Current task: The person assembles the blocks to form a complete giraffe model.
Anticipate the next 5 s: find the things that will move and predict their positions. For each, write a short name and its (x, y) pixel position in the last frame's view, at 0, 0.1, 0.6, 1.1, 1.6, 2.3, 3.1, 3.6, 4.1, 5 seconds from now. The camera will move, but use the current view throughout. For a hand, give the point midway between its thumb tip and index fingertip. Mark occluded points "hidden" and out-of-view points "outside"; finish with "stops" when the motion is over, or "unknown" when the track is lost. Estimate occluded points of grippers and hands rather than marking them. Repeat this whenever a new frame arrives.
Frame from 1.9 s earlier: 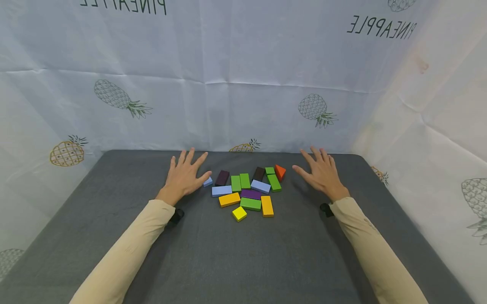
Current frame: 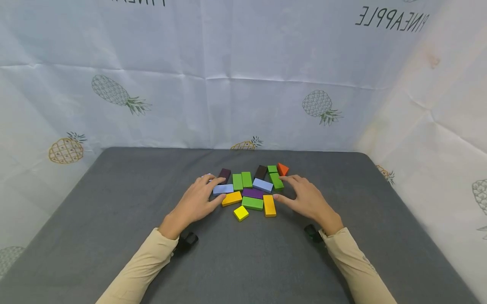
orange-yellow rectangular block: (232, 198) (232, 198) (231, 198) (231, 200) (226, 207) (223, 218) (230, 222) (231, 221) (233, 222) (235, 224)
orange-yellow rectangular block: (269, 205) (269, 205) (269, 205) (271, 205) (273, 207) (272, 212) (260, 223) (255, 230) (251, 234) (237, 236)
left hand: (224, 190) (226, 192) (230, 203) (227, 207) (225, 212) (222, 225) (230, 228) (231, 228) (232, 227) (233, 224)
right hand: (278, 189) (276, 192) (266, 206) (268, 208) (271, 210) (269, 215) (257, 227) (253, 233) (252, 238) (244, 241)

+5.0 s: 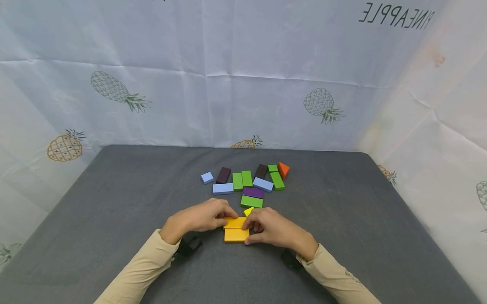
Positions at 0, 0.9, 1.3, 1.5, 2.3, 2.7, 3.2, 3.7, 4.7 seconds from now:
small yellow square block: (249, 211) (251, 216) (250, 215) (257, 217) (271, 207) (274, 213) stops
green rectangular block: (252, 201) (252, 201) (252, 201) (252, 201) (252, 201) (252, 202) (258, 211) (259, 216) (259, 233)
left hand: (233, 223) (236, 235) stops
right hand: (244, 241) (247, 225) (247, 225) (251, 225) (260, 211) (255, 214) (259, 217) (258, 220) (255, 239)

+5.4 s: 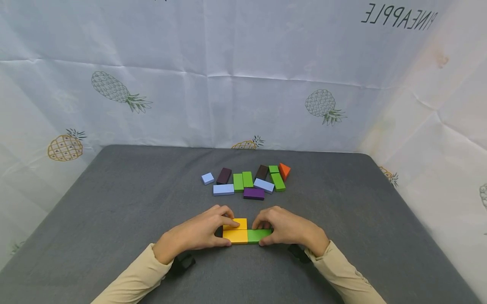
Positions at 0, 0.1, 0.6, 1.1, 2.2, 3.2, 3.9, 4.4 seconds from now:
purple rectangular block: (253, 193) (253, 193) (253, 193) (253, 193) (254, 193) (255, 200) (258, 208) (258, 216)

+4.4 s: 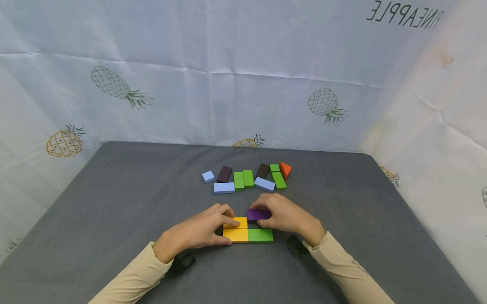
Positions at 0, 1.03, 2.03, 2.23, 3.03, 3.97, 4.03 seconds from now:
right hand: (254, 219) (251, 229) (255, 216) (256, 211) (259, 195) (259, 188) (259, 189)

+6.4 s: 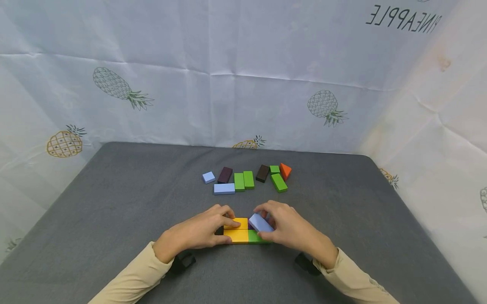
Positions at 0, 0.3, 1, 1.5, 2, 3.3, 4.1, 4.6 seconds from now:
light blue rectangular block: (261, 225) (258, 235) (252, 252) (249, 261) (241, 265) (228, 259) stops
right hand: (257, 227) (253, 237) (246, 256) (246, 268) (241, 273) (229, 267) (233, 265) (247, 228)

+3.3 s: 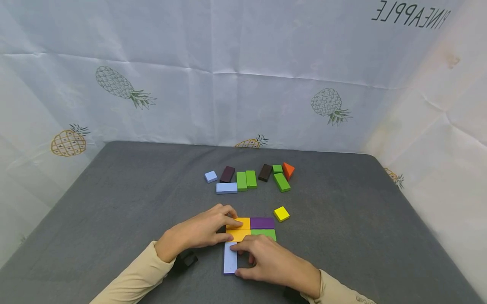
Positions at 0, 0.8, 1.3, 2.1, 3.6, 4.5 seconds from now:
green rectangular block: (251, 179) (251, 179) (251, 179) (251, 179) (254, 184) (258, 187)
left hand: (237, 236) (237, 236) (237, 243) (238, 245) stops
right hand: (232, 267) (235, 264) (249, 228) (251, 195) (249, 190) (256, 190)

